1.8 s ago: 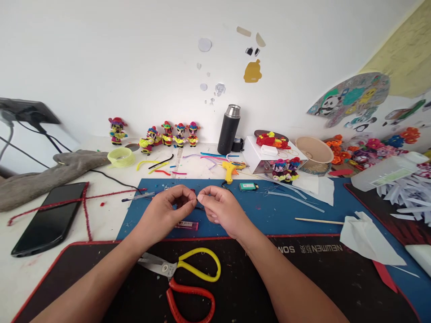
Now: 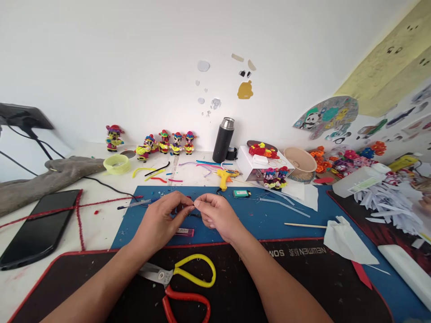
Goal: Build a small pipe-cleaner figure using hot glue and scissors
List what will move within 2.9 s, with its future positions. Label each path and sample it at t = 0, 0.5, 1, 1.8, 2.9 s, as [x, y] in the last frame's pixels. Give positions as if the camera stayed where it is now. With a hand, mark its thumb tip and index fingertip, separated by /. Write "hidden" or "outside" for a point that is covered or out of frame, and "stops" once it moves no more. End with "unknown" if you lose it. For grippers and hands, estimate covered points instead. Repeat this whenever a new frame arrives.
left hand: [192, 206]/[192, 208] [186, 198]/[188, 199] [188, 200]/[189, 203] stops
right hand: [192, 200]/[197, 206] [202, 208]/[203, 211] [198, 207]/[199, 209] [201, 204]/[202, 205] [204, 205]/[204, 205]

